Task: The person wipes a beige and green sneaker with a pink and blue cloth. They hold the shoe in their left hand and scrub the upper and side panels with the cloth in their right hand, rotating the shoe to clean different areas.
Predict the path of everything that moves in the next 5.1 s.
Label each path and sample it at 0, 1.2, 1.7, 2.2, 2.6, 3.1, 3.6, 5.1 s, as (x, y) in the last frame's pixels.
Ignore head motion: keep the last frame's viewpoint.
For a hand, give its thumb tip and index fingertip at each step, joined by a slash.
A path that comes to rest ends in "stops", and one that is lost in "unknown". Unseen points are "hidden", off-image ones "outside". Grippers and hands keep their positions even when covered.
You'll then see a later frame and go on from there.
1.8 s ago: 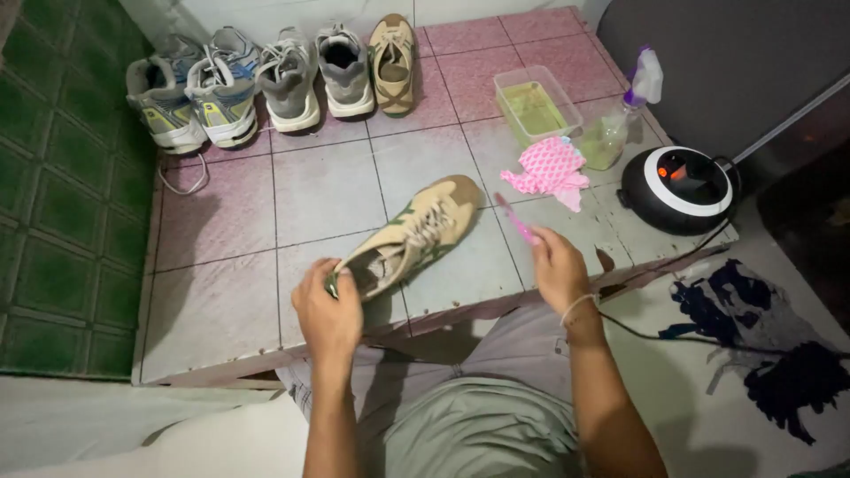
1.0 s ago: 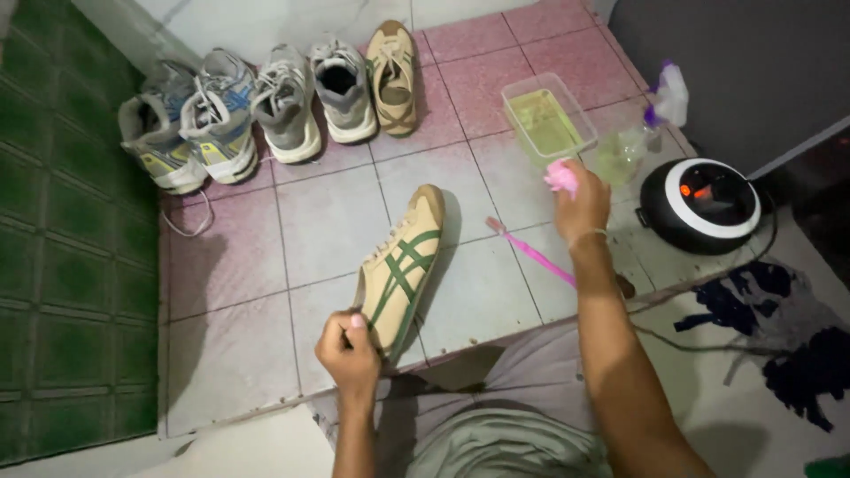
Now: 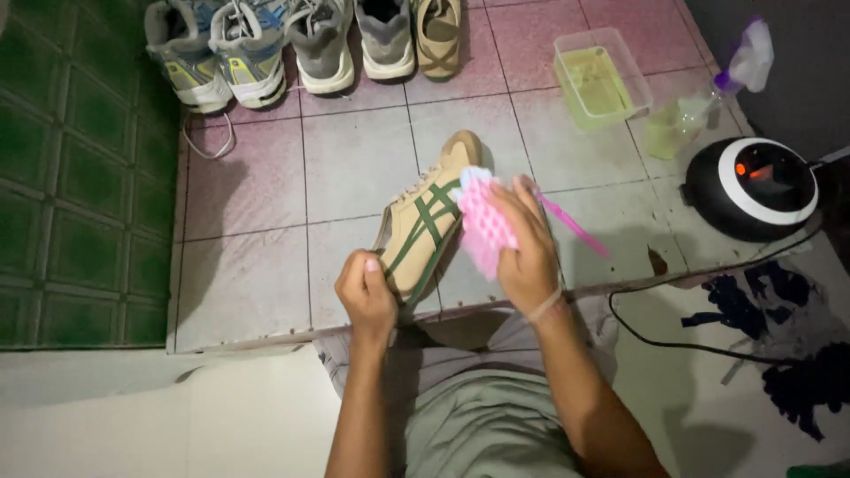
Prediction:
beige sneaker with green stripes: (425, 223) (433, 243) (441, 239) (449, 236) (422, 233) (444, 232) (455, 239) (451, 239)
pink and blue cloth: (483, 219) (455, 227) (467, 227) (507, 211) (462, 208) (499, 281) (467, 172) (468, 202)
left hand: (367, 256)/(380, 277) (391, 280)/(401, 293) (415, 283)/(418, 293) (413, 284)/(415, 296) (382, 270)/(391, 291) (430, 293)/(427, 289) (454, 298)/(449, 293) (450, 303)/(449, 293)
right hand: (513, 226)/(491, 200) (477, 221)/(444, 204) (487, 248)/(458, 218) (523, 227)/(517, 194) (485, 227)/(472, 202) (526, 285)/(515, 264) (495, 183)/(467, 162) (488, 219)/(474, 189)

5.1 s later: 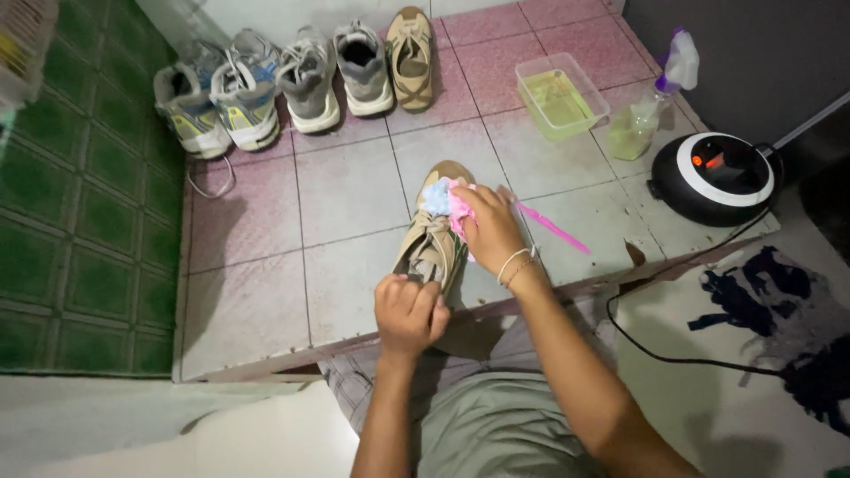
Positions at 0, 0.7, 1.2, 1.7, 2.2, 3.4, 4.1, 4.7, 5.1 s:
beige sneaker with green stripes: (434, 236) (434, 228) (423, 223) (405, 227) (411, 234) (420, 252) (429, 233) (426, 253) (434, 243)
pink and blue cloth: (449, 203) (452, 327) (436, 249) (432, 298) (433, 188) (409, 190) (431, 295) (415, 232) (416, 290)
left hand: (439, 296)/(438, 287) (418, 303)/(422, 285) (401, 292)/(408, 282) (363, 283)/(374, 277) (406, 276)/(386, 292) (456, 312)/(457, 311) (458, 323)/(456, 336) (452, 326)/(451, 333) (447, 331)/(438, 349)
right hand: (469, 218)/(452, 191) (462, 334)/(451, 301) (460, 265)/(444, 241) (457, 290)/(433, 270) (463, 201)/(443, 179) (439, 187)/(408, 187) (468, 276)/(420, 297) (434, 229)/(401, 239) (415, 348)/(400, 321)

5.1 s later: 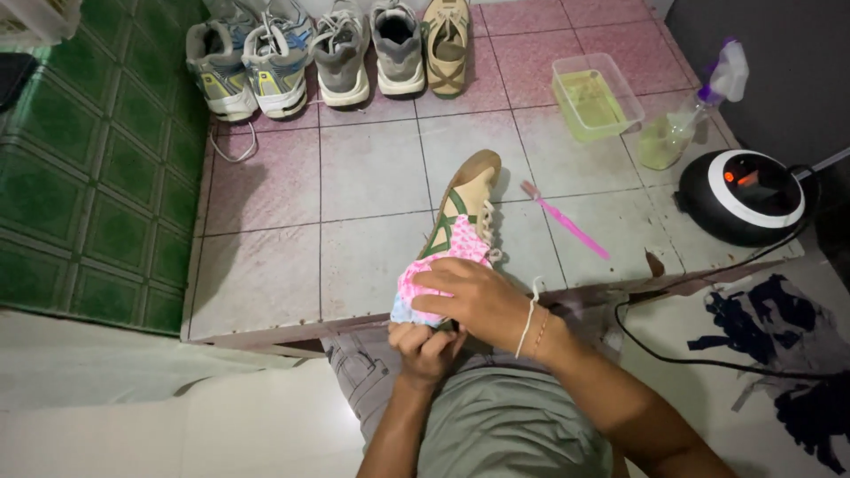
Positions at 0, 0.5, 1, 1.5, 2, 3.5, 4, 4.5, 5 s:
beige sneaker with green stripes: (456, 232) (459, 235) (446, 250) (456, 241) (448, 235) (442, 224) (448, 223) (450, 220) (432, 229)
pink and blue cloth: (436, 276) (433, 282) (479, 174) (474, 232) (489, 166) (472, 239) (409, 305) (426, 282) (500, 173)
left hand: (458, 321)/(448, 338) (465, 322)/(448, 336) (434, 316)/(415, 294) (432, 309)/(421, 292) (393, 278)/(400, 255) (381, 259)/(392, 239) (392, 272)/(389, 261) (392, 274)/(388, 277) (363, 266)/(372, 274)
right hand: (429, 333)/(415, 305) (448, 301)/(421, 307) (520, 190)/(485, 166) (497, 232)/(472, 218) (518, 183)/(496, 156) (499, 257)/(480, 233) (439, 313)/(409, 301) (440, 288)/(420, 282) (514, 186)/(515, 157)

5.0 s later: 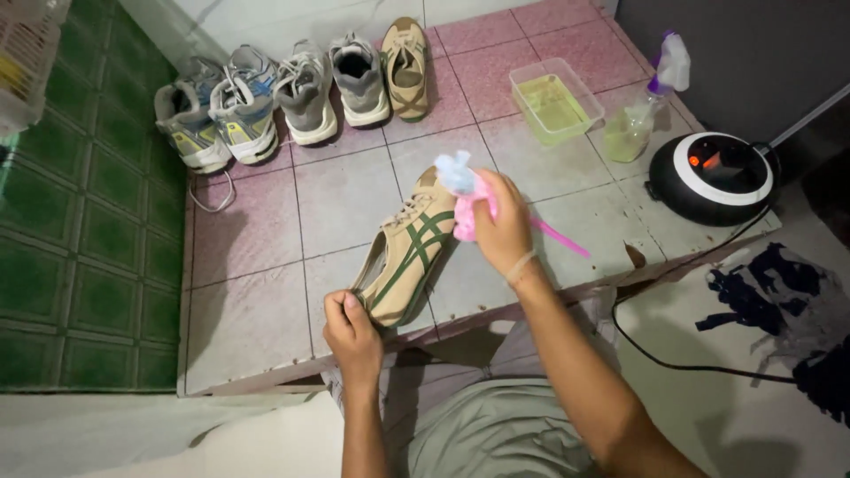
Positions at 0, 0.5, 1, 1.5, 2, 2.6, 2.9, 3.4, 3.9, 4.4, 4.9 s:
pink and blue cloth: (465, 190) (393, 294) (415, 293) (394, 306) (389, 331) (462, 189) (439, 187) (411, 296) (407, 303) (448, 211) (412, 241)
left hand: (345, 298)/(356, 304) (341, 296)/(355, 302) (336, 296)/(350, 301) (331, 297)/(348, 300) (334, 298)/(349, 302) (333, 298)/(348, 302) (331, 298)/(348, 303) (333, 296)/(349, 301) (337, 299)/(353, 305) (348, 299)/(357, 305) (403, 308)/(369, 311)
right hand: (481, 201)/(476, 173) (410, 304)/(390, 299) (442, 289)/(422, 285) (419, 312)/(395, 305) (418, 328)/(391, 331) (484, 197)/(473, 177) (464, 204)/(450, 181) (442, 292)/(414, 285) (425, 295)/(409, 291) (473, 219)/(457, 203) (437, 228)/(416, 220)

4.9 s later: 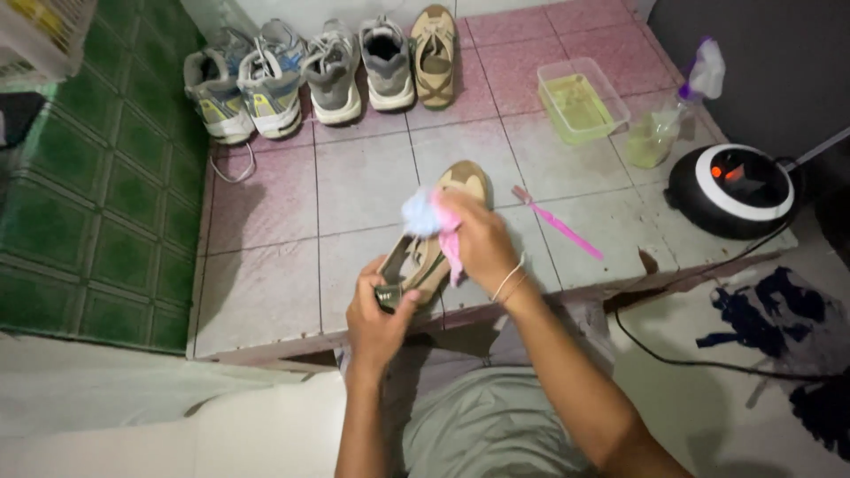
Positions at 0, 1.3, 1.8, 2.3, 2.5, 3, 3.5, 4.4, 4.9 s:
beige sneaker with green stripes: (430, 242) (457, 243) (470, 243) (461, 258) (469, 252) (470, 251) (471, 252) (423, 250) (414, 245)
pink and blue cloth: (433, 223) (507, 216) (455, 272) (466, 204) (455, 252) (447, 263) (449, 259) (529, 270) (481, 220)
left hand: (417, 289)/(384, 289) (454, 316)/(447, 316) (450, 319)/(441, 302) (455, 318)/(467, 330) (460, 323)/(472, 330) (477, 328)/(472, 333) (466, 333)/(465, 322) (351, 269)/(340, 258) (338, 228)/(336, 217)
right hand: (458, 213)/(439, 203) (543, 224)/(517, 192) (480, 291)/(442, 282) (494, 223)/(461, 206) (481, 263)/(439, 264) (447, 276)/(438, 264) (466, 270)/(445, 256) (567, 267)/(531, 257) (493, 219)/(501, 186)

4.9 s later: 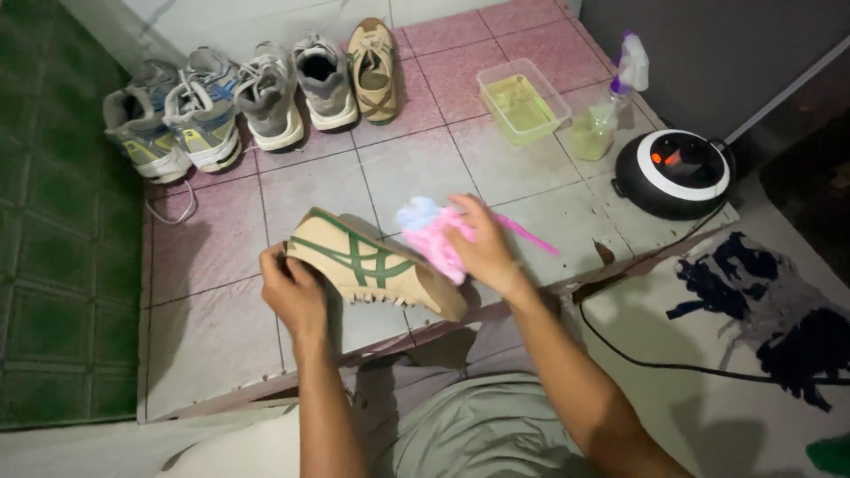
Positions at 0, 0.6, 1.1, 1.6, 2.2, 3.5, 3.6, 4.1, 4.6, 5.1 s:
beige sneaker with green stripes: (372, 267) (370, 274) (367, 275) (365, 278) (367, 276) (370, 274) (370, 272) (369, 266) (365, 265) (367, 284)
pink and blue cloth: (436, 234) (451, 232) (434, 230) (437, 228) (463, 234) (467, 227) (467, 224) (380, 220) (429, 286) (453, 255)
pink toothbrush: (518, 228) (501, 208) (494, 200) stops
left hand: (289, 261)/(285, 249) (285, 263)/(284, 251) (278, 263)/(277, 253) (279, 266)/(277, 255) (278, 266)/(276, 254) (280, 267)/(277, 255) (282, 263)/(279, 253) (295, 266)/(293, 250) (277, 258)/(266, 246) (290, 277)/(277, 265)
right hand: (445, 232)/(450, 197) (508, 222)/(508, 213) (431, 238)/(454, 197) (443, 235)/(442, 214) (456, 240)/(483, 210) (460, 250)/(471, 208) (460, 252)/(465, 219) (409, 231)/(386, 212) (447, 304)/(422, 302) (477, 266)/(455, 254)

